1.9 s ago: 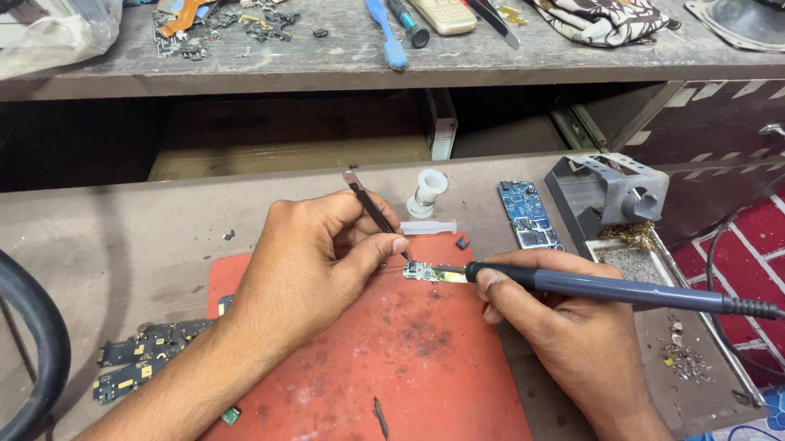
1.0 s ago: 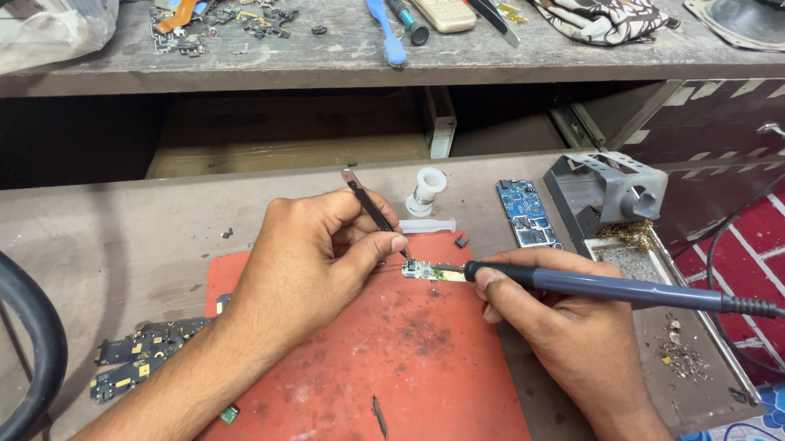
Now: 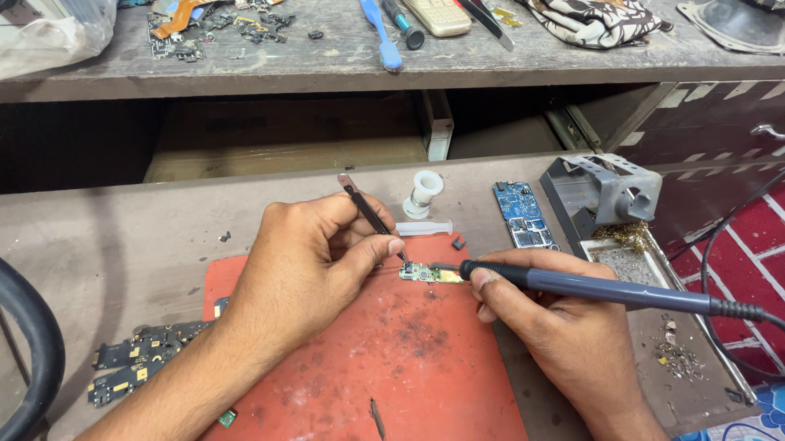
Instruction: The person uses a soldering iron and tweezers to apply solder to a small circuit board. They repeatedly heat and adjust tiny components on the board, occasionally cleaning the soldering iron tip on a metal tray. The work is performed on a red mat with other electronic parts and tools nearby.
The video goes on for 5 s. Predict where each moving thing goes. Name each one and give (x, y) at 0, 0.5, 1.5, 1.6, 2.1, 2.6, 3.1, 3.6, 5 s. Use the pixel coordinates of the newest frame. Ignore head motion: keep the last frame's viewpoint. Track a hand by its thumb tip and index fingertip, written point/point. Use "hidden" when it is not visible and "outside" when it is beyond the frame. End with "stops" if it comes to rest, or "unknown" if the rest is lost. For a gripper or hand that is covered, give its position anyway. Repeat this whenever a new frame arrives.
blue-grey soldering iron: (591, 287) (580, 285) stops
right hand: (484, 278)/(476, 269) (469, 279)/(465, 269) stops

